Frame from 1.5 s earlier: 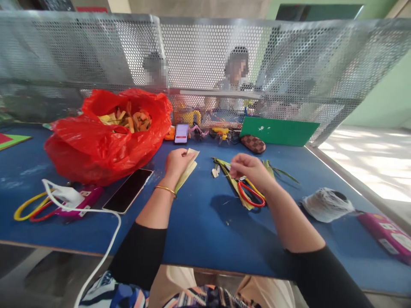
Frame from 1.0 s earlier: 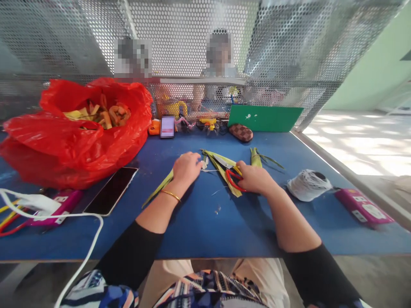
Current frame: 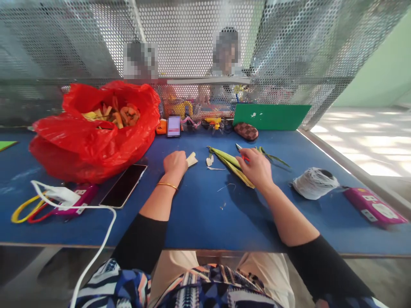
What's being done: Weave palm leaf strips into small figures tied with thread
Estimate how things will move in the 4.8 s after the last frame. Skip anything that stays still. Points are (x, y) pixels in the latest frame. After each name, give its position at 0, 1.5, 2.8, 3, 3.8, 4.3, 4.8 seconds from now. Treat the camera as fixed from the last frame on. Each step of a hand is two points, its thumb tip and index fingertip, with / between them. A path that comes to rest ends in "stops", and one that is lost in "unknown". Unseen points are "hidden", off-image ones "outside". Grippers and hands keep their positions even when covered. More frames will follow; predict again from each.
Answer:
red and yellow scissors: (243, 154) (264, 150) (278, 163) stops
pale husk leaf: (190, 157) (189, 155) (199, 146) (195, 141) (227, 166) (222, 175) (222, 176)
long yellow-green husk leaf: (192, 163) (193, 160) (185, 162) (182, 156) (191, 184) (194, 172) (198, 158)
broad yellow-green husk leaf: (260, 155) (260, 155) (246, 158) (213, 152) (164, 169) stops
rolled yellow-green husk: (236, 171) (236, 171) (238, 152) (207, 145) (176, 154) stops
rolled yellow-green husk: (227, 157) (227, 157) (235, 144) (206, 139) (185, 143) stops
left hand: (181, 161)/(184, 161) (195, 162)/(186, 162) (206, 149)/(203, 154) (202, 144)/(201, 150) (207, 154)/(203, 150) (220, 155)/(215, 159) (220, 154)/(217, 161)
right hand: (239, 158)/(238, 155) (266, 161)/(269, 153) (245, 163)/(246, 160) (211, 157)/(213, 157) (232, 153)/(235, 153) (216, 167)/(221, 165) (219, 169)/(217, 166)

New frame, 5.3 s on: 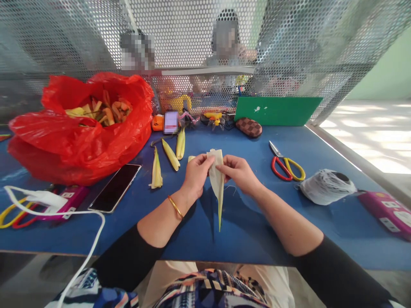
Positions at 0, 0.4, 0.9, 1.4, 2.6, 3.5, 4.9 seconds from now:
pale husk leaf: (218, 182) (221, 189) (221, 189) (222, 186) (214, 181) (215, 170) (214, 166)
left hand: (218, 157)/(215, 162) (222, 159)/(220, 167) (221, 162)/(222, 168) (221, 159)/(219, 168) (214, 157)/(213, 168) (210, 156)/(209, 166) (222, 157)/(218, 165)
right hand: (213, 166)/(222, 169) (218, 160)/(223, 163) (218, 161)/(224, 165) (218, 161)/(224, 164) (218, 163)/(223, 168) (212, 167)/(219, 173) (213, 168)/(221, 178)

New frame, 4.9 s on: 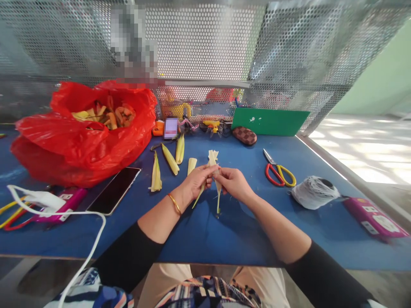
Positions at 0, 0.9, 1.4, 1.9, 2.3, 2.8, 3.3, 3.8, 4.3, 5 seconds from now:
pale husk leaf: (213, 171) (166, 156) (145, 148) (187, 151) (201, 155) (199, 161) (194, 186) stops
long yellow-green husk leaf: (191, 167) (191, 167) (176, 178) (191, 189) (206, 193) (224, 196) (229, 198) (236, 207) stops
broad yellow-green husk leaf: (156, 175) (156, 175) (156, 175) (156, 175) (156, 175) (156, 175) (159, 171) (161, 168) (206, 169) (207, 169)
left hand: (220, 162)/(216, 170) (173, 141)/(174, 143) (163, 140)/(164, 141) (199, 158)/(195, 162) (216, 164)/(207, 167) (205, 165)/(204, 170) (169, 160)/(161, 159) (171, 159)/(165, 158) (207, 161)/(203, 161) (210, 161)/(204, 161)
right hand: (212, 172)/(219, 182) (214, 148)/(211, 148) (192, 157)/(198, 157) (198, 158)/(202, 162) (209, 163)/(214, 165) (215, 170)/(217, 172) (218, 172)/(218, 172) (217, 168)/(217, 166) (202, 173)/(206, 175) (200, 175)/(207, 171)

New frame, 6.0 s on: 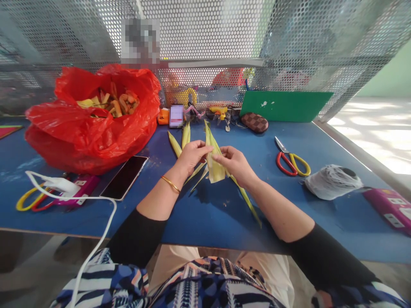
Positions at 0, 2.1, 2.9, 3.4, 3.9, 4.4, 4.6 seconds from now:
broad yellow-green husk leaf: (215, 157) (190, 136) (205, 144) (216, 134) (217, 141) (225, 147) (233, 143)
left hand: (217, 147)/(210, 149) (200, 148)/(193, 151) (229, 153)/(220, 153) (211, 144)/(212, 147) (177, 134)/(178, 130) (213, 148)/(214, 150) (212, 147)/(212, 157)
right hand: (211, 156)/(216, 154) (198, 151)/(199, 152) (221, 156)/(224, 161) (229, 149)/(226, 150) (233, 146)/(229, 148) (232, 143)/(237, 145) (250, 133)/(252, 139)

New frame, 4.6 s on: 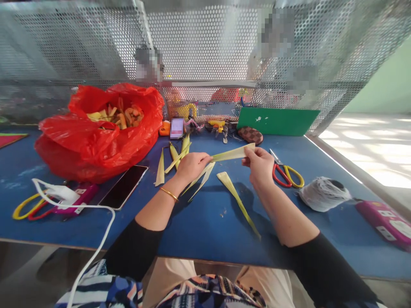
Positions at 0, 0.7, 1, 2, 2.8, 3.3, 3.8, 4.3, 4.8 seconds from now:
broad yellow-green husk leaf: (229, 155) (218, 193) (221, 195) (210, 186) (215, 177) (215, 173) (207, 166) (211, 163) (228, 152)
left hand: (210, 158)/(210, 167) (221, 163)/(218, 167) (220, 163)/(219, 166) (214, 160)/(214, 166) (213, 159)/(212, 166) (214, 161)/(213, 167) (208, 156)/(210, 161) (212, 155)/(210, 161) (222, 162)/(221, 168)
right hand: (245, 145)/(247, 151) (214, 164)/(221, 167) (217, 163)/(222, 168) (211, 166)/(219, 169) (213, 165)/(219, 172) (215, 167)/(218, 170) (211, 169)/(211, 173) (204, 170)/(213, 175) (225, 157)/(228, 162)

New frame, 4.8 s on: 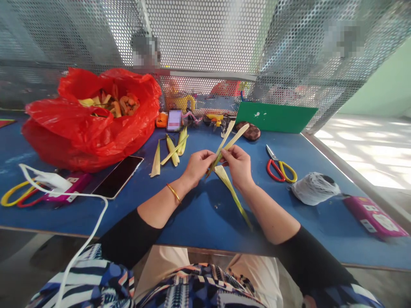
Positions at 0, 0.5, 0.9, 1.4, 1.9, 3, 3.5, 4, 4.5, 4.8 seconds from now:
pale husk leaf: (199, 170) (199, 170) (199, 170) (199, 170) (199, 170) (199, 170) (199, 170) (199, 170) (201, 141) (204, 138)
broad yellow-green husk leaf: (225, 145) (225, 142) (262, 133) (236, 139) (224, 150) (209, 149) (216, 158) (186, 127) (183, 128) (200, 140)
left hand: (218, 155)/(217, 161) (218, 155)/(215, 158) (204, 151)/(205, 153) (224, 162)/(222, 167) (216, 146)/(215, 152) (205, 135)/(206, 141) (218, 163)/(218, 159) (191, 135)/(188, 143) (188, 128)/(190, 139) (202, 142)/(209, 145)
right hand: (221, 149)/(225, 155) (220, 153)/(222, 159) (239, 143)/(239, 148) (226, 146)/(227, 151) (221, 154)/(220, 157) (214, 161)/(212, 164) (226, 159)/(220, 160) (235, 145)/(230, 145) (218, 152)/(217, 156) (208, 154)/(211, 156)

